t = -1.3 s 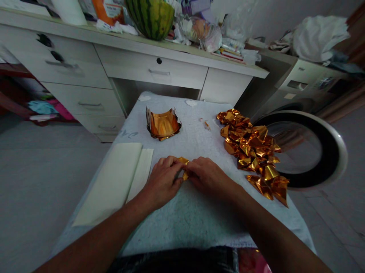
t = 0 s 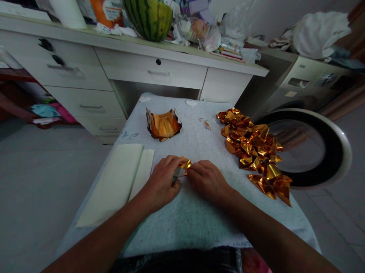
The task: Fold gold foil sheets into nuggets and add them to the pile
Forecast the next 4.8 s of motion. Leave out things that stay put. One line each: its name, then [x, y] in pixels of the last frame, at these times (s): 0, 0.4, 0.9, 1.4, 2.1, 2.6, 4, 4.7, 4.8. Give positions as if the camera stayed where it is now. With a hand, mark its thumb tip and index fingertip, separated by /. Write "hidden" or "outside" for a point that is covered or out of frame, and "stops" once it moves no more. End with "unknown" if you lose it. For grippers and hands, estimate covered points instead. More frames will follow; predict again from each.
left hand: [174, 182]/[188, 163] [174, 176]/[178, 174] [178, 173]/[179, 175] [178, 177]/[178, 178] [177, 175]/[175, 175] [178, 172]/[174, 174] [176, 174]/[179, 174] [170, 173]/[178, 173] [170, 173]/[178, 173]
right hand: [190, 176]/[188, 177] [196, 176]/[193, 179] [195, 176]/[191, 176] [196, 178]/[194, 178] [195, 176]/[194, 178] [193, 174]/[197, 177] [194, 170]/[190, 176] [186, 172]/[190, 170] [189, 172]/[191, 170]

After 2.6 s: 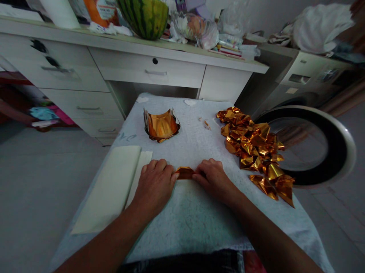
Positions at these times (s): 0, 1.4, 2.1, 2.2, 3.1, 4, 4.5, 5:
left hand: [177, 174]/[173, 176] [175, 176]/[178, 176] [169, 175]/[177, 174] [169, 175]/[177, 174] [168, 175]/[179, 172] [177, 174]/[179, 172] [174, 175]/[180, 173] [176, 170]/[178, 172]
right hand: [193, 175]/[197, 179] [194, 171]/[189, 177] [185, 174]/[189, 171] [188, 174]/[191, 171] [202, 174]/[197, 169] [193, 172]/[190, 173] [194, 168]/[193, 171] [195, 171]/[193, 172]

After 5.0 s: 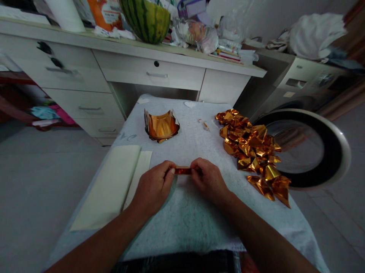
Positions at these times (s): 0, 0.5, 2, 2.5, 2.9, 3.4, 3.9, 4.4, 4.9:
right hand: [193, 171]/[191, 172] [193, 171]/[191, 170] [191, 168]/[188, 167] [191, 169]/[187, 165] [190, 171]/[185, 167] [187, 174]/[181, 172] [188, 171]/[182, 171] [190, 170]/[185, 170] [192, 171]/[185, 167]

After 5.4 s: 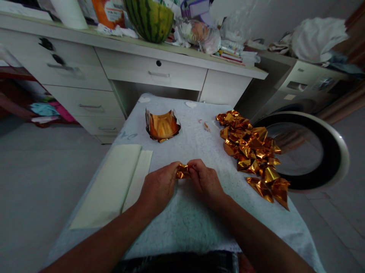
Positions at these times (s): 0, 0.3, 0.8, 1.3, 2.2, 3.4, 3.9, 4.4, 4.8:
left hand: [177, 170]/[183, 170] [178, 172]/[184, 170] [177, 170]/[183, 168] [177, 171]/[182, 168] [181, 170]/[180, 159] [166, 166]/[171, 166] [159, 167]/[165, 168] stops
right hand: [191, 169]/[187, 169] [192, 169]/[188, 168] [192, 170]/[188, 167] [192, 171]/[190, 171] [281, 161]/[286, 158] [167, 165]/[166, 161] [163, 137]/[161, 134] [164, 139]/[164, 139] [165, 135]/[164, 137]

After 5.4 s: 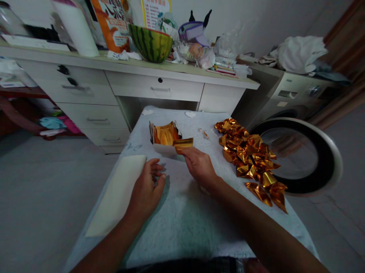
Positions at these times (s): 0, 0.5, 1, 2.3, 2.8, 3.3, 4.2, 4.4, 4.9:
gold foil sheet: [176, 147] [181, 163] [187, 168] [195, 178] [186, 182] [181, 176] [181, 177] [181, 178] [182, 180]
left hand: [164, 174]/[160, 162] [166, 178]/[171, 174] [171, 180]/[174, 179] [163, 175]/[168, 170] [171, 189]/[177, 177] [172, 178]/[167, 160] [172, 178]/[167, 173] [172, 178]/[167, 175] [171, 175]/[170, 176]
right hand: [185, 155]/[177, 154] [198, 170]/[187, 168] [201, 160]/[201, 151] [209, 174]/[204, 168] [203, 186]/[193, 184] [189, 176]/[191, 173] [191, 175]/[192, 173] [190, 172]/[192, 173] [190, 171]/[191, 173]

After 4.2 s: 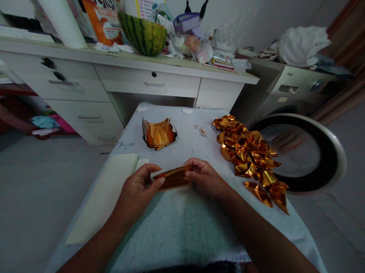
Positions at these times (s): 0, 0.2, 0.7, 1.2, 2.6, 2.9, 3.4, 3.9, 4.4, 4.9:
gold foil sheet: [172, 177] [172, 178] [173, 181] [173, 180] [174, 180] [175, 179] [180, 176] [181, 176] [184, 176] [186, 177]
left hand: [164, 178]/[160, 172] [165, 178]/[159, 175] [163, 175]/[162, 176] [162, 175]/[161, 176] [163, 174]/[162, 175] [164, 175]/[163, 178] [169, 171]/[169, 163] [169, 173]/[173, 173] [179, 180]/[183, 177] [180, 183]/[186, 174]
right hand: [184, 175]/[186, 172] [184, 171]/[186, 172] [184, 170]/[186, 172] [186, 169]/[187, 171] [187, 169]/[188, 172] [187, 167]/[188, 170] [190, 165]/[189, 168] [189, 167]/[189, 158] stops

